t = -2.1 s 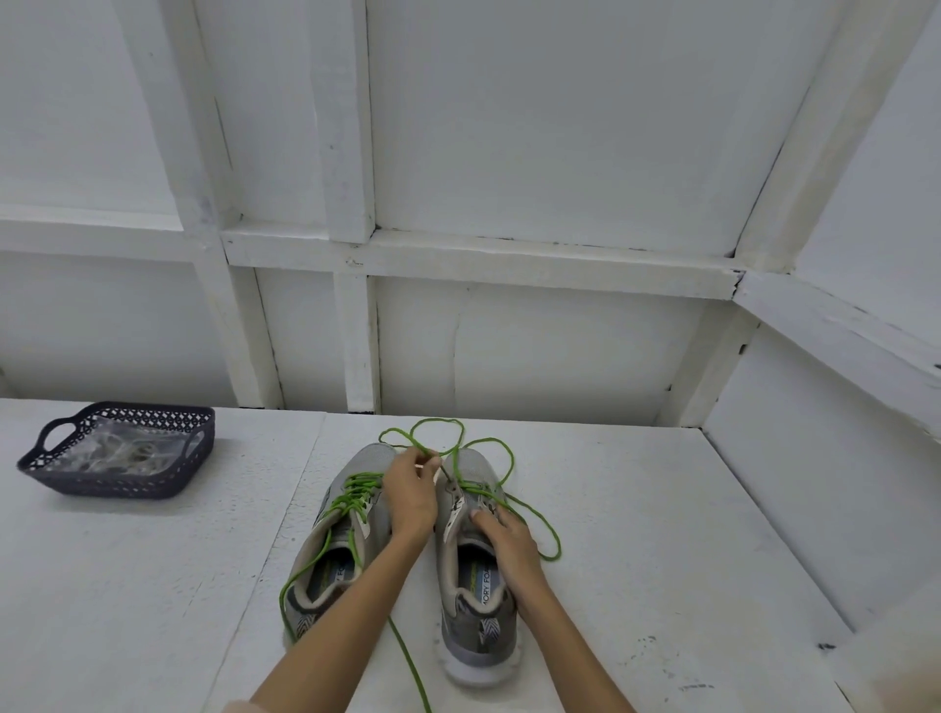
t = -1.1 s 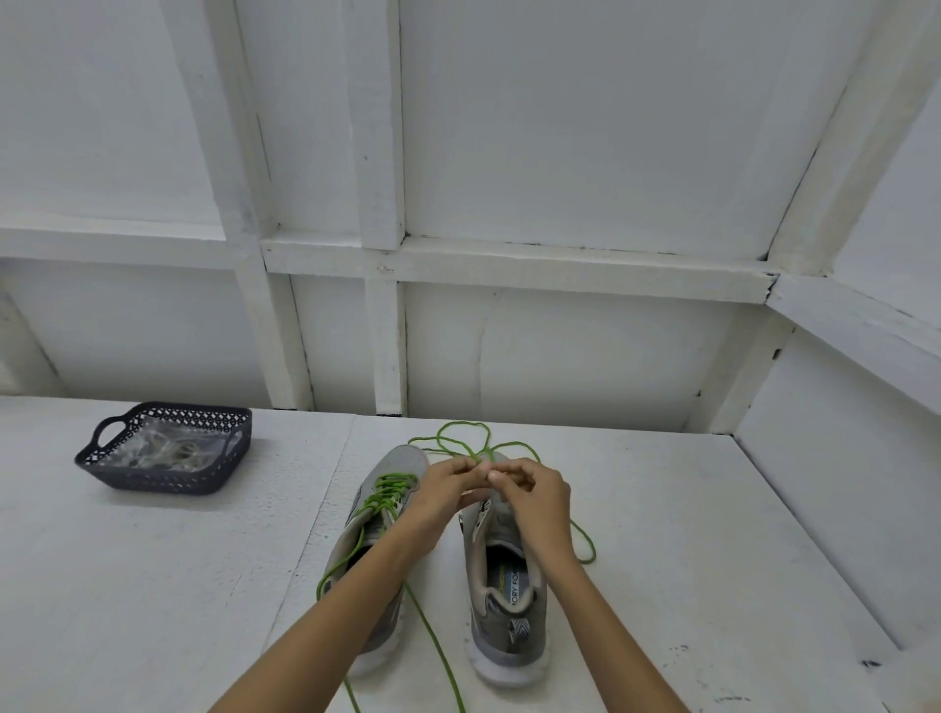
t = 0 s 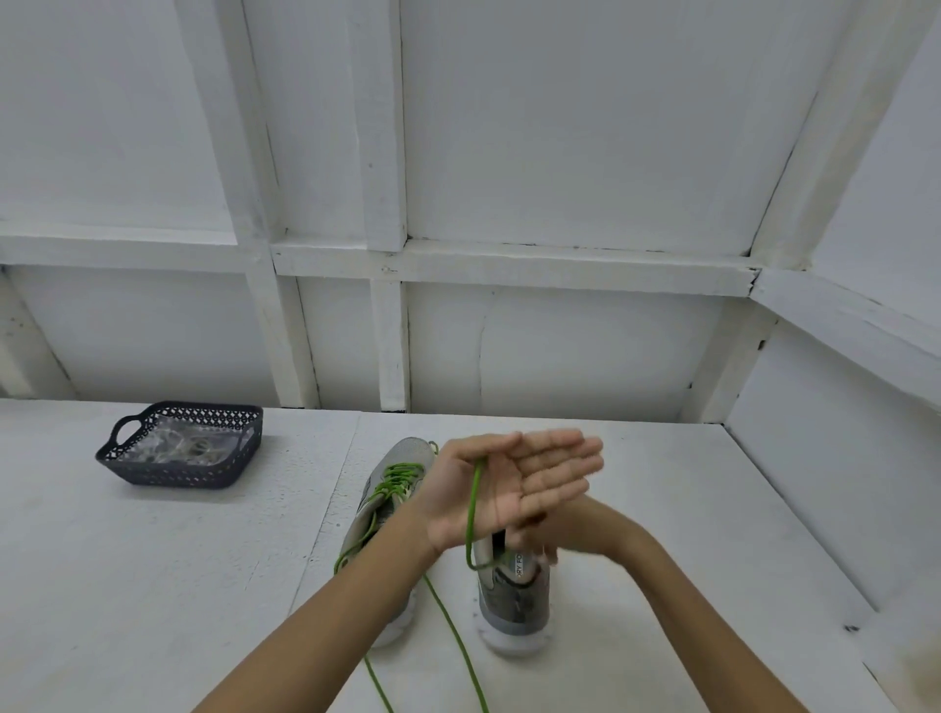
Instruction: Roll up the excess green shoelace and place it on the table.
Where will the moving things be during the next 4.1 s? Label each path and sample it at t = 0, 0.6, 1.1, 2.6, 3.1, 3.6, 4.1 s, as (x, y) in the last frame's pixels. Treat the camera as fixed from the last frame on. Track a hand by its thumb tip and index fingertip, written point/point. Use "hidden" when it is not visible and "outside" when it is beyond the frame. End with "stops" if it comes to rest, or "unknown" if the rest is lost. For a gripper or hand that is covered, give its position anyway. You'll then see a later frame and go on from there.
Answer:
green shoelace: (473, 507) (488, 498) (504, 526) (462, 490) (469, 472) (475, 471) (470, 502)
left hand: (531, 437)/(576, 438) (538, 448)/(586, 468) (558, 491)/(595, 508) (489, 490)/(549, 416) (494, 471)/(535, 402) (490, 476)/(531, 412) (506, 495)/(544, 480)
right hand: (522, 520)/(497, 520) (530, 443)/(528, 428) (551, 436)/(524, 427) (471, 555)/(451, 544) (467, 497)/(472, 498) (489, 493)/(490, 498) (514, 539)/(520, 539)

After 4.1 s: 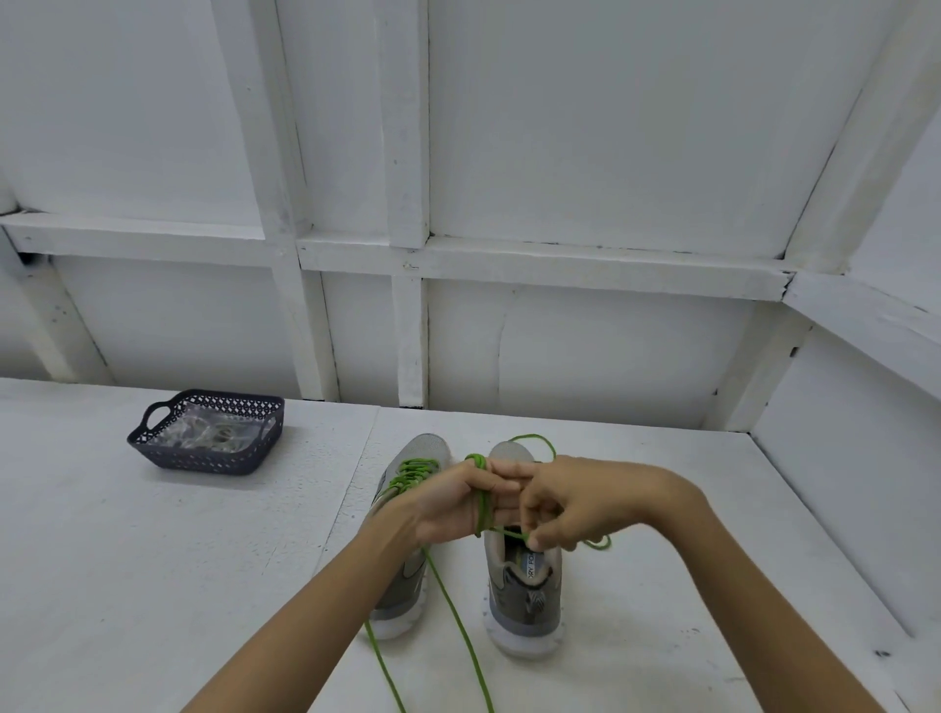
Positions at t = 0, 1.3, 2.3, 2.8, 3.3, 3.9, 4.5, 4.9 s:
green shoelace: (482, 500) (480, 481) (494, 497) (476, 484) (496, 507) (473, 462) (500, 497) (479, 454)
left hand: (519, 495)/(558, 482) (463, 375)/(565, 440) (496, 393)/(594, 495) (477, 396)/(560, 472) (513, 406)/(595, 517) (469, 370)/(556, 437) (520, 394)/(601, 506) (474, 360)/(565, 427)
right hand: (525, 540)/(531, 540) (497, 573)/(481, 573) (492, 456)/(514, 459) (524, 528)/(527, 544) (493, 442)/(492, 445) (513, 535)/(509, 547) (502, 441)/(502, 455) (496, 545)/(490, 554)

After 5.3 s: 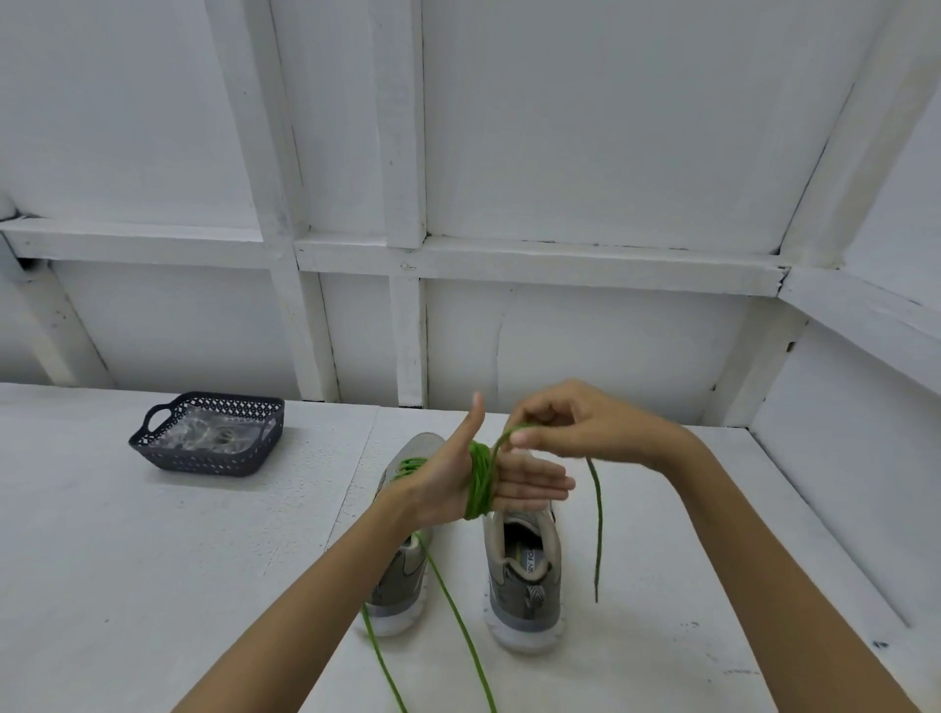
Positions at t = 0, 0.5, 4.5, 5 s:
green shoelace: (481, 479) (492, 473) (501, 515) (487, 537)
left hand: (489, 392)/(563, 478) (484, 367)/(595, 462) (551, 451)/(604, 515) (556, 489)/(562, 591)
right hand: (509, 437)/(503, 446) (486, 498)/(505, 499) unknown

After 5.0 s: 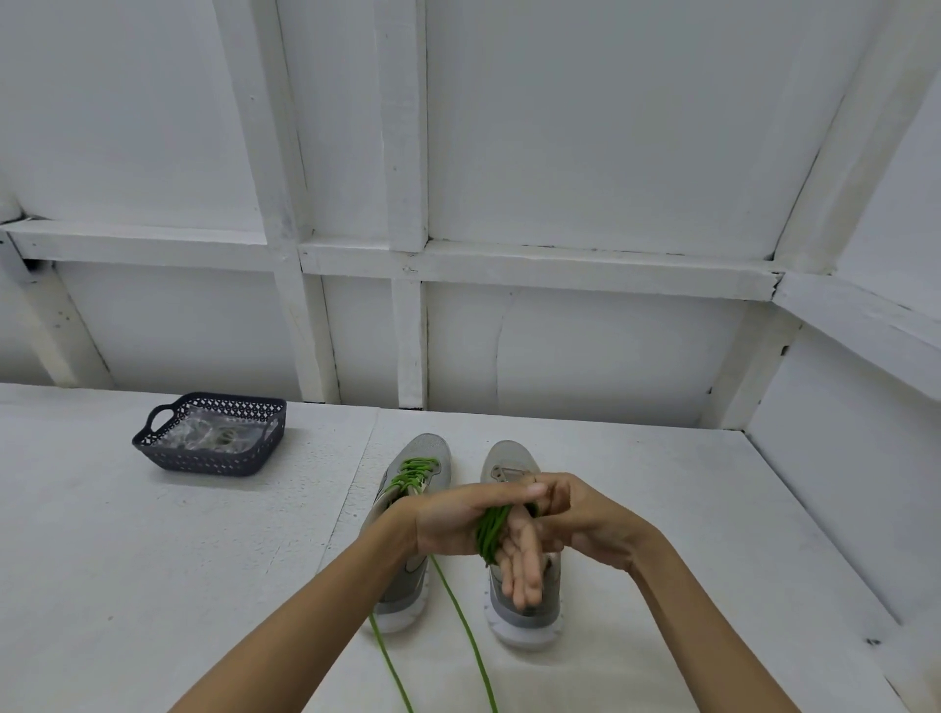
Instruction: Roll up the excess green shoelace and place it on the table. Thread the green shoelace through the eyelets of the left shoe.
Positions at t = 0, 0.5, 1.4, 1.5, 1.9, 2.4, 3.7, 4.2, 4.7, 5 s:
green shoelace: (491, 529) (484, 507) (493, 448) (502, 438) (518, 441) (584, 482) (644, 564) stops
green shoelace: (413, 475) (413, 475) (413, 475) (413, 475) (413, 475) (413, 475) (413, 475) (397, 475) (379, 476) (380, 475)
left hand: (557, 485)/(563, 582) (526, 444)/(535, 543) (539, 457)/(496, 485) (546, 442)/(506, 472) (560, 444)/(526, 474) (597, 457)/(586, 473) (615, 482)/(611, 467) (382, 471)/(390, 453) (384, 481)/(396, 469) (385, 482)/(397, 470)

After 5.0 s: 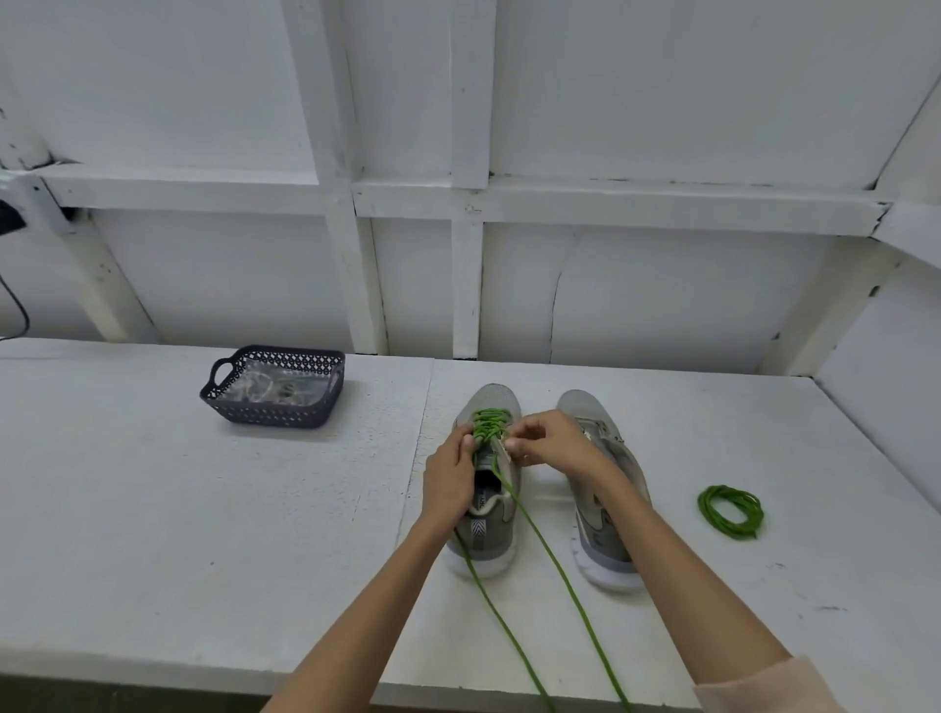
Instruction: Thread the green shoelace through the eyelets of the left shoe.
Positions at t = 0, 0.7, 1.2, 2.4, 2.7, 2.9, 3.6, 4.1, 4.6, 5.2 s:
left hand: (467, 434)/(474, 422) (464, 433)/(475, 423) (465, 433)/(476, 425) (464, 435)/(474, 423) (463, 434)/(474, 423) (466, 434)/(470, 430) (474, 425)/(465, 427) (457, 420)/(460, 429) (451, 402)/(448, 413) (467, 429)/(459, 445)
right hand: (508, 444)/(507, 443) (515, 425)/(520, 433) (502, 444)/(515, 456) (506, 437)/(514, 444) (510, 421)/(519, 426) (551, 394)/(545, 398) (490, 461)/(499, 436) stops

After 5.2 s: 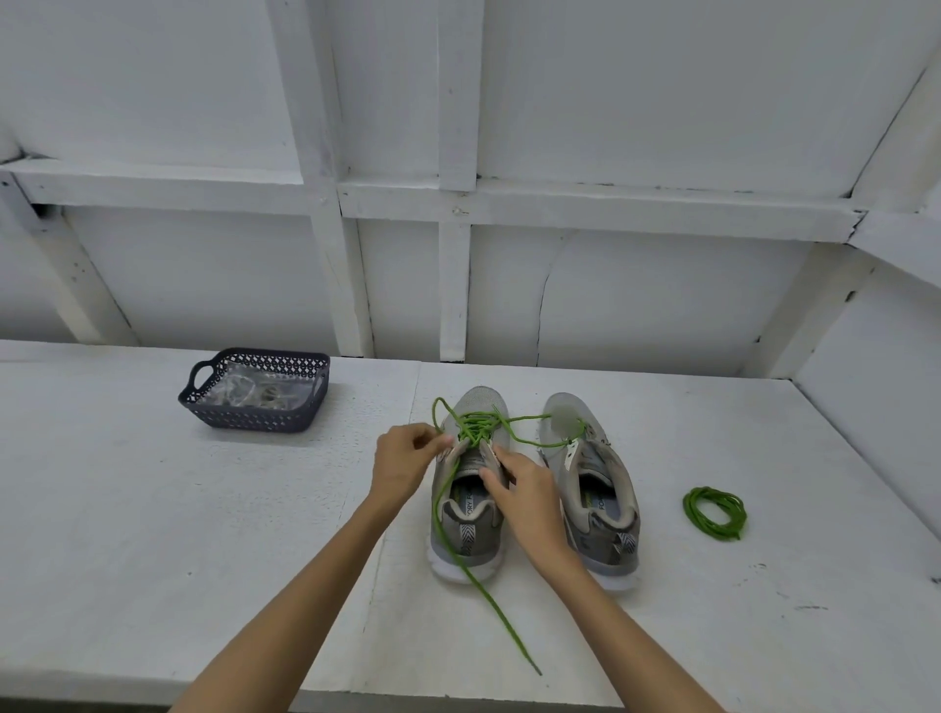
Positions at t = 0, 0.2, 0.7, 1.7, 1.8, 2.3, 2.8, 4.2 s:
left hand: (454, 432)/(446, 449) (432, 409)/(428, 419) (457, 438)/(447, 457) (407, 410)/(408, 420) (420, 422)/(411, 433) (460, 450)/(455, 426) stops
right hand: (483, 467)/(492, 444) (484, 466)/(494, 443) (483, 465)/(494, 442) (479, 458)/(487, 449) (488, 440)/(485, 452) (490, 434)/(484, 439) (492, 439)/(487, 443) (497, 423)/(505, 435)

